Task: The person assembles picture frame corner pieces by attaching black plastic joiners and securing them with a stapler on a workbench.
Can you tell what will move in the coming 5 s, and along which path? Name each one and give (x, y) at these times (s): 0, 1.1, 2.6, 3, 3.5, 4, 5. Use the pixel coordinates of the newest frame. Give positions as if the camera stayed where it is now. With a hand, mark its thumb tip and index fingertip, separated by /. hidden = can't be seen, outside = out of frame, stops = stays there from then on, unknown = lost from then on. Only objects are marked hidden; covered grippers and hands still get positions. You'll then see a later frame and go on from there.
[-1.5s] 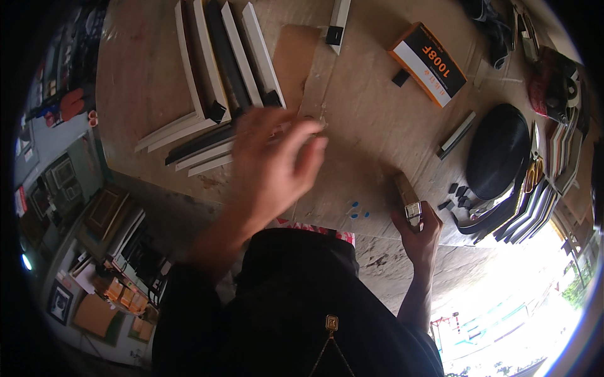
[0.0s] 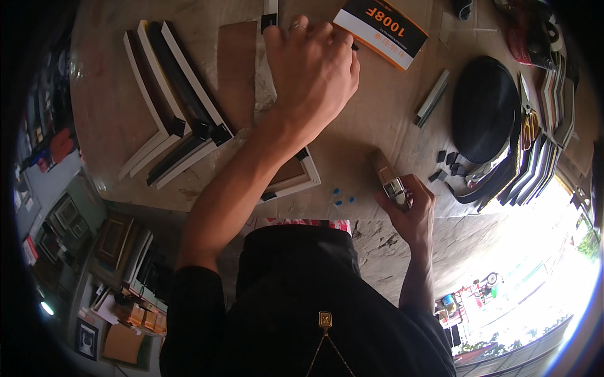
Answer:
metal staple gun: (390, 181) (392, 180) (375, 143) (377, 142) (389, 189) (379, 205) (388, 191)
large white frame corner: (311, 178) (322, 204) (315, 197) (312, 196) (374, 141) stops
small black square tab: (355, 46) (330, 126) (339, 118) (341, 117) (290, 28) stops
left hand: (350, 52)/(343, 43) (326, 127)/(328, 115) (336, 122)/(331, 110) (336, 120)/(332, 110) (326, 87)/(320, 70) (437, 162)/(442, 158) (283, 189)/(283, 179)
right hand: (379, 196)/(395, 186) (386, 201)/(399, 191) (417, 148)/(402, 130) (411, 145)/(395, 124) (396, 205)/(404, 194) (385, 215)/(397, 201) (384, 214)/(401, 192)

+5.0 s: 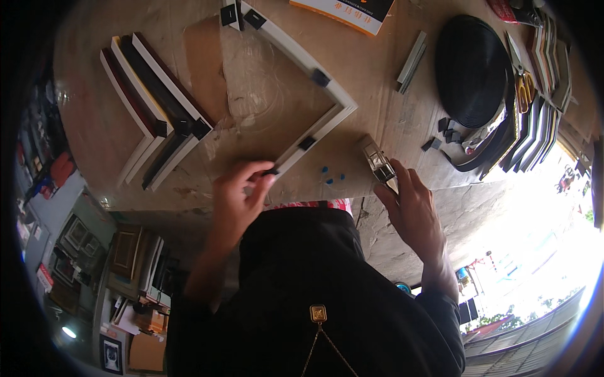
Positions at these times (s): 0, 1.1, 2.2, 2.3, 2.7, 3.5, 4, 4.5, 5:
metal staple gun: (379, 164) (319, 210) (314, 204) (317, 207) (376, 178) (376, 172) stops
large white frame corner: (347, 107) (360, 92) (362, 92) (363, 93) (361, 93) hidden outside outside outside
small black square tab: (254, 18) hidden (258, 24) (256, 20) (256, 19) outside outside hidden hidden
small black square tab: (271, 172) (297, 178) (296, 176) (298, 178) (293, 178) (214, 128) (149, 86) (193, 25) outside
left hand: (271, 174)/(270, 163) (292, 180)/(288, 174) (292, 177)/(288, 172) (292, 178)/(288, 172) (303, 183)/(294, 152) (133, 272)/(115, 241) (163, 76)/(150, 70) (208, 14)/(193, 5) (168, 88)/(153, 78)
right hand: (378, 188)/(393, 164) (333, 231)/(339, 210) (328, 217)/(333, 203) (332, 220)/(338, 207) (371, 196)/(388, 187) (370, 186)/(385, 177) (369, 184)/(387, 178) (369, 185)/(386, 178) (370, 185)/(391, 187)

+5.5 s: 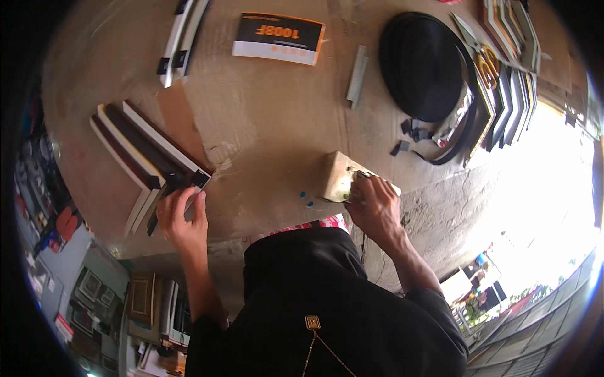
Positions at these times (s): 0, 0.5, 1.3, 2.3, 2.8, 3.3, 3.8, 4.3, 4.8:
metal staple gun: (347, 179) (346, 184) (346, 184) (346, 184) (349, 181) (361, 165) (350, 177) (285, 210) (285, 204)
white and maroon frame corner: (201, 178) (245, 165) (276, 162) (258, 134) (252, 118) (247, 112) (247, 113) (249, 114) (253, 112)
small black square tab: hidden (403, 147) (279, 219) (245, 197) (236, 191) (243, 196) (242, 202) stops
left hand: (201, 194)/(192, 190) (247, 184)/(241, 178) (278, 226)/(275, 212) (245, 199)/(245, 188) (242, 192)/(240, 185) (240, 190)/(240, 182) (243, 192)/(242, 183) (246, 191)/(246, 184) (248, 189)/(248, 182)
right hand: (349, 200)/(356, 186) (399, 158)/(406, 145) (295, 222)/(287, 212) (266, 205)/(268, 167) (348, 209)/(351, 179) (367, 195)/(378, 176) (351, 201)/(358, 183) (321, 217)/(304, 200) (310, 204)/(302, 192)

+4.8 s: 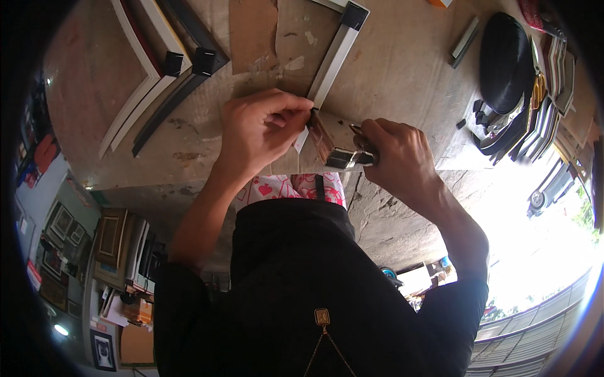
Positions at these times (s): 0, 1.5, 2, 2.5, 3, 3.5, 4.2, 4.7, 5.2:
metal staple gun: (338, 143) (435, 156) (429, 145) (429, 136) (438, 150) (442, 150) (440, 154) (428, 131) (420, 118)
white and maroon frame corner: (353, 17) (440, 106) (440, 106) (411, 106) (377, 85) (365, 153) (370, 171) stops
small black square tab: (312, 114) (410, 167) (410, 167) (377, 175) (340, 172) (285, 168) hidden hidden hidden
small black square tab: (461, 123) (461, 123) (450, 112) (413, 122) (355, 138) (366, 40) (393, 81) (397, 83) (399, 84)
left hand: (302, 110)/(307, 101) (427, 127)/(434, 122) (446, 110)/(456, 108) (418, 72)/(424, 65) (380, 141)/(395, 135) (362, 34)/(360, 20) (392, 81)/(395, 62) (397, 81)/(398, 63) (399, 85)/(404, 64)
right hand: (371, 150)/(365, 133) (432, 171)/(443, 168) (423, 163)/(432, 161) (423, 156)/(429, 151) (438, 167)/(446, 160) (438, 169)/(448, 167) (434, 173)/(446, 166) (446, 155)/(448, 136) (451, 138)/(441, 114)

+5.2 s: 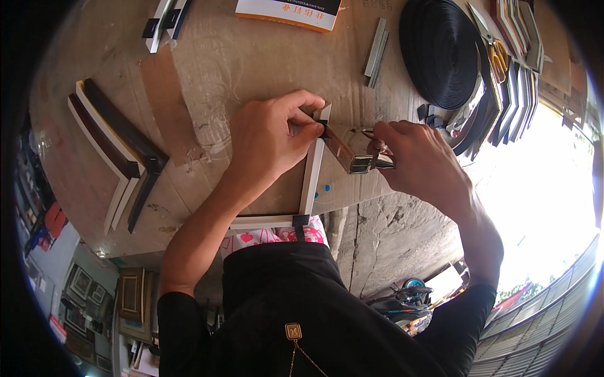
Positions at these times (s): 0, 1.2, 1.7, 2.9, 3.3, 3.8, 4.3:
metal staple gun: (357, 151) (353, 143) (378, 161) (374, 159) (374, 159) (379, 158) (381, 158)
white and maroon frame corner: (302, 220) (301, 221) (303, 218) (79, 35) outside outside outside
small black square tab: (322, 127) (321, 126) (316, 116) hidden hidden hidden hidden
left hand: (321, 129)/(320, 106) (316, 127)/(319, 104) (311, 115)/(310, 94) (124, 70)/(108, 69) outside outside (154, 188)/(138, 178)
right hand: (396, 160)/(379, 139) (381, 149)/(372, 134) (379, 179)/(394, 167) (372, 172)/(389, 164) (372, 173)/(389, 163) (376, 172)/(393, 163) (374, 173)/(393, 167)

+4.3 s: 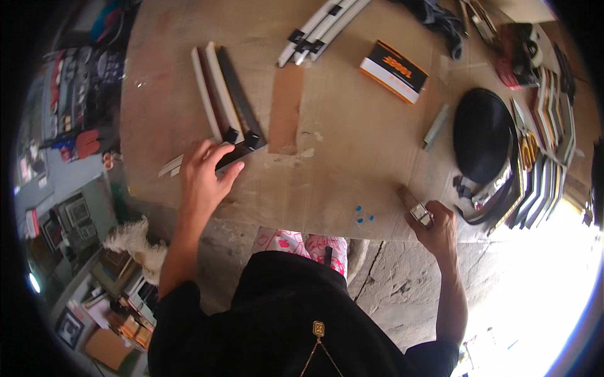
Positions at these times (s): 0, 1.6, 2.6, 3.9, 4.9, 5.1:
black frame corner: (254, 141) (362, 160) (362, 160) (360, 134) (365, 132) (365, 132)
small black square tab: hidden (457, 182) (457, 177) (338, 207) (330, 204) (328, 205)
left hand: (235, 162)/(226, 147) (450, 182)/(454, 176) (454, 177)/(454, 173) (337, 205)/(335, 207) (329, 197)/(329, 195) (330, 199)/(330, 195)
right hand: (408, 217)/(423, 216) (464, 190)/(466, 185) (466, 200)/(471, 191) (353, 206)/(363, 185) (424, 225)/(434, 223) (428, 228)/(439, 221)

